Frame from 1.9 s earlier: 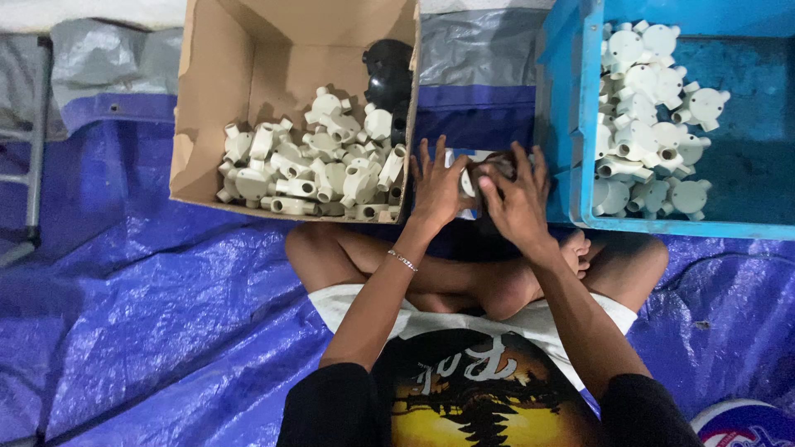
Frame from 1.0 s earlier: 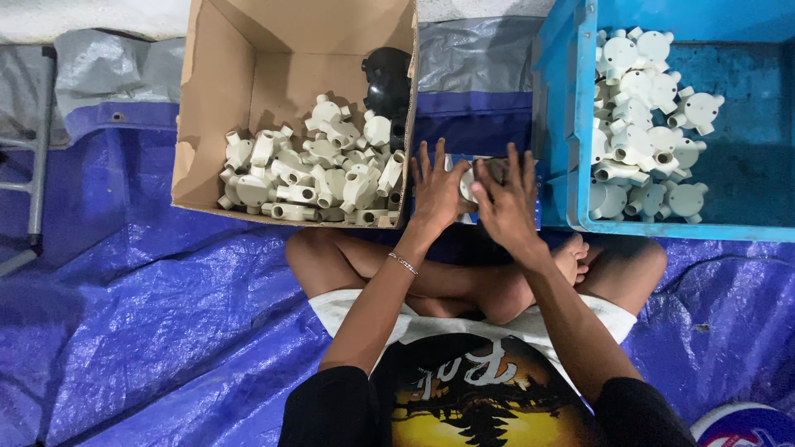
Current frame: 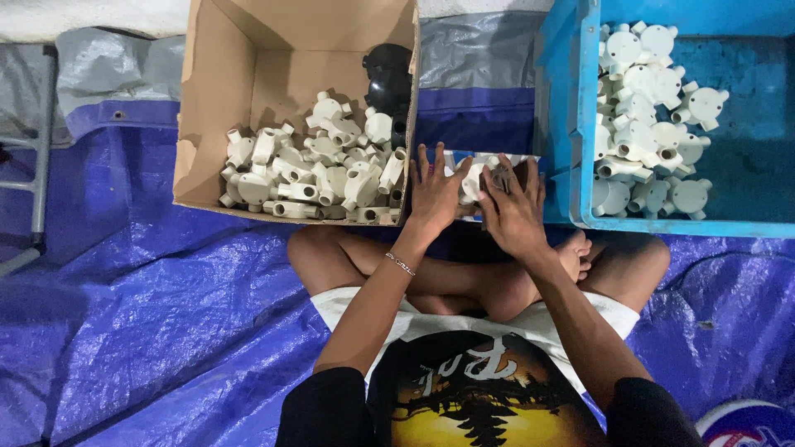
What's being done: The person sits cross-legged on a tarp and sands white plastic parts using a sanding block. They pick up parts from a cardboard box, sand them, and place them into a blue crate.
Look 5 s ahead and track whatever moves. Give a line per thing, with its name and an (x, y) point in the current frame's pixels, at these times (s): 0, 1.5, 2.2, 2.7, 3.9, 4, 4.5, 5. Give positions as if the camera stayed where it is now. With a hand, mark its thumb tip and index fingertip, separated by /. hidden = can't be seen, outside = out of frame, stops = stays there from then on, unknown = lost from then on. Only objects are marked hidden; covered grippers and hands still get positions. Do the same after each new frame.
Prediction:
dark brown sandpaper: (498, 183) (484, 171) (492, 166) (498, 167) (512, 183) (512, 183) (512, 190) (501, 181)
left hand: (476, 212)/(469, 159) (470, 212)/(465, 169) (473, 212)/(469, 160) (474, 213)/(472, 159) (478, 203)/(473, 177) (479, 206)/(472, 180) (477, 197)/(467, 174) (479, 195)/(476, 175)
right hand: (481, 193)/(484, 171) (480, 200)/(482, 194) (478, 174)/(479, 162) (482, 175)/(482, 168) (509, 189)/(523, 169) (509, 190)/(522, 170) (517, 202)/(522, 191) (491, 177)/(486, 171)

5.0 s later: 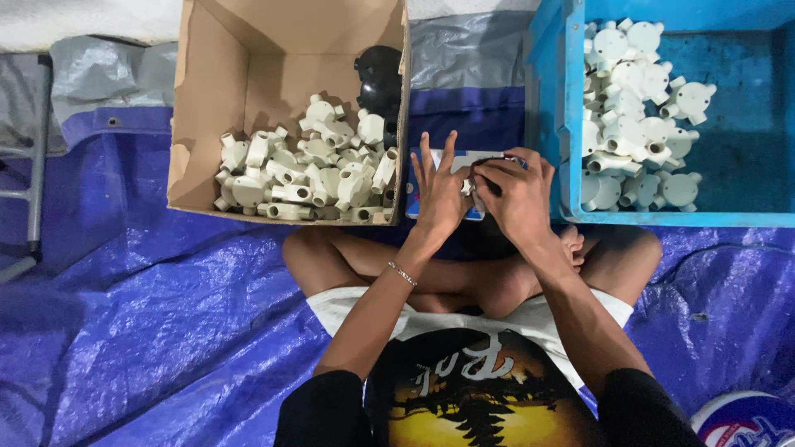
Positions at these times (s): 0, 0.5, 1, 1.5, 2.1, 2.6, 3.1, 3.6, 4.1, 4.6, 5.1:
right hand: (482, 174)/(477, 167) (475, 177)/(471, 169) (474, 169)/(472, 162) (503, 185)/(499, 180) (505, 180)/(516, 168) (475, 188)/(482, 175) (470, 180)/(473, 172) (469, 172)/(471, 167) (502, 191)/(508, 187) (484, 189)/(491, 182) (485, 180)/(493, 175)

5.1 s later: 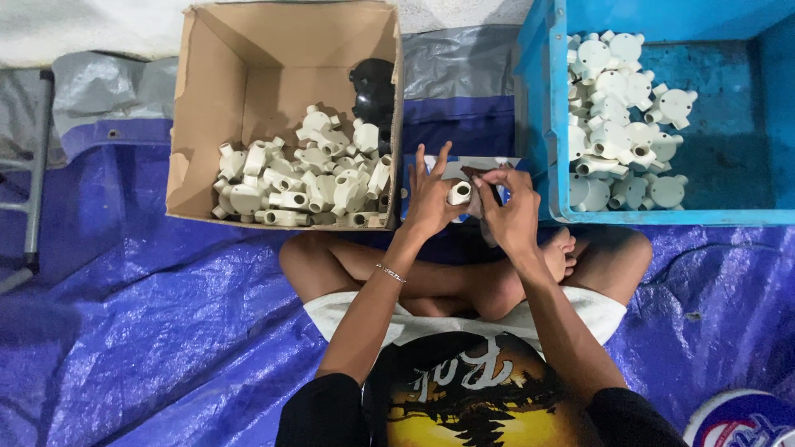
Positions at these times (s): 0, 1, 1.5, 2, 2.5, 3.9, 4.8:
white plastic junction box: (460, 192) (454, 194) (467, 188) (464, 185) (457, 185) (461, 185) (463, 175)
left hand: (471, 204)/(466, 188) (454, 201)/(462, 185) (483, 196)/(477, 173) (471, 197)/(468, 176) (473, 198)/(462, 177) (471, 197)/(459, 179) (477, 190)/(463, 179)
right hand: (477, 182)/(484, 177) (466, 182)/(472, 177) (501, 181)/(506, 176) (488, 186)/(497, 179) (476, 166)/(472, 157) (495, 166)/(484, 168) (497, 177)/(492, 174)

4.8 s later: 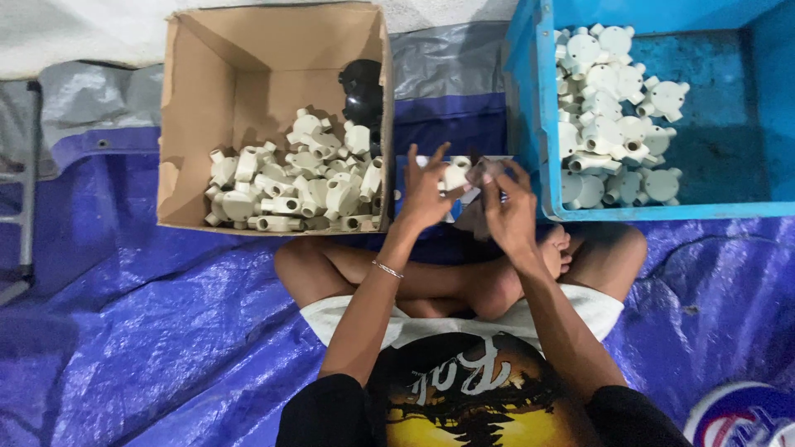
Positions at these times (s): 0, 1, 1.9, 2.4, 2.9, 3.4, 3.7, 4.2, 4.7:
white plastic junction box: (455, 175) (441, 175) (446, 189) (445, 188) (443, 191) (440, 190) (440, 190) (441, 185) (447, 180)
dark brown sandpaper: (482, 190) (479, 187) (484, 169) (476, 186) (466, 189) (468, 194) (469, 194) (479, 204) (477, 201)
left hand: (469, 190)/(455, 179) (457, 185)/(442, 170) (455, 209)/(431, 173) (450, 211)/(435, 176) (452, 213)/(436, 178) (451, 216)/(439, 176) (450, 214)/(437, 175) (443, 206)/(421, 168) (453, 205)/(428, 164)
right hand: (488, 177)/(483, 174) (477, 163)/(474, 164) (495, 141)/(502, 133) (444, 205)/(447, 199) (444, 184)/(444, 181) (436, 201)/(433, 195) (437, 204)/(435, 198) (470, 177)/(492, 157) (474, 182)/(490, 155)

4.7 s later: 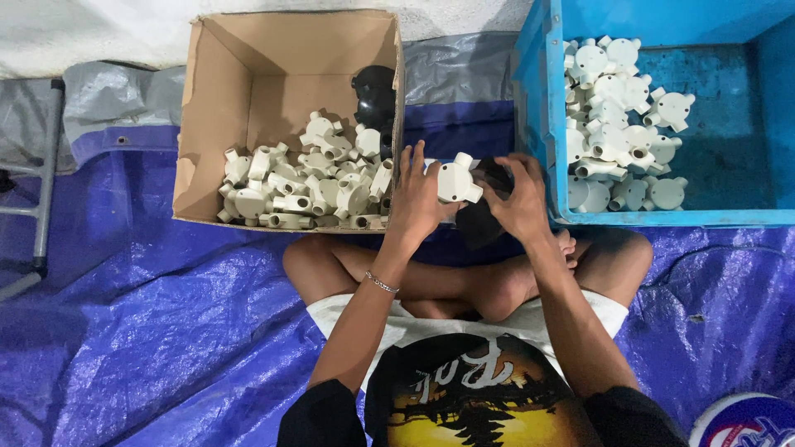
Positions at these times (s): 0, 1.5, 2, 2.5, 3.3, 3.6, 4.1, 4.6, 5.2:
white plastic junction box: (456, 181) (622, 92) (616, 94) (606, 100) hidden hidden hidden hidden hidden
white plastic junction box: (381, 180) (381, 180) (381, 180) (381, 180) (381, 180) (381, 180) (371, 175) (367, 158) (450, 193)
dark brown sandpaper: (484, 204) (464, 198) stops
left hand: (461, 206)/(438, 165) (596, 124)/(591, 88) (591, 108)/(588, 95) (591, 118)/(594, 98) (448, 80)/(451, 70) (380, 150)/(378, 148) (373, 192)/(367, 173) (375, 165)/(360, 136) (448, 205)/(446, 162)
right hand: (483, 184)/(498, 158) (627, 122)/(654, 59) (596, 117)/(615, 75) (584, 128)/(591, 99) (460, 107)/(452, 89) (371, 166)/(375, 148) (398, 173)/(396, 168) (358, 148)/(356, 135) (450, 171)/(450, 161)

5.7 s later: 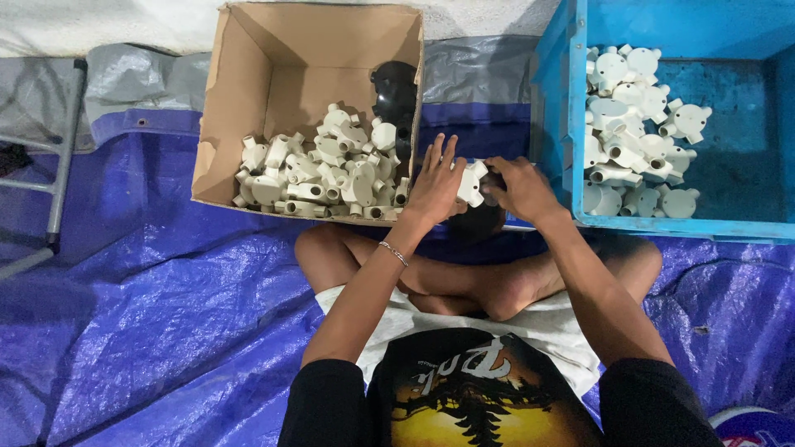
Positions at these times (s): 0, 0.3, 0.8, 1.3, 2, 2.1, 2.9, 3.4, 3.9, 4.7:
dark brown sandpaper: (482, 209) (507, 187) (500, 196) (478, 183) (491, 190) (476, 193) (495, 199) (497, 186) (484, 190) (482, 189)
right hand: (491, 192)/(486, 163) (518, 155)/(512, 150) (486, 186)/(473, 173) (465, 185)/(466, 167) (472, 174)/(475, 165) (459, 198)/(456, 187) (479, 195)/(475, 184) (481, 172)/(482, 164) (469, 191)/(465, 178) (474, 200)/(469, 150)

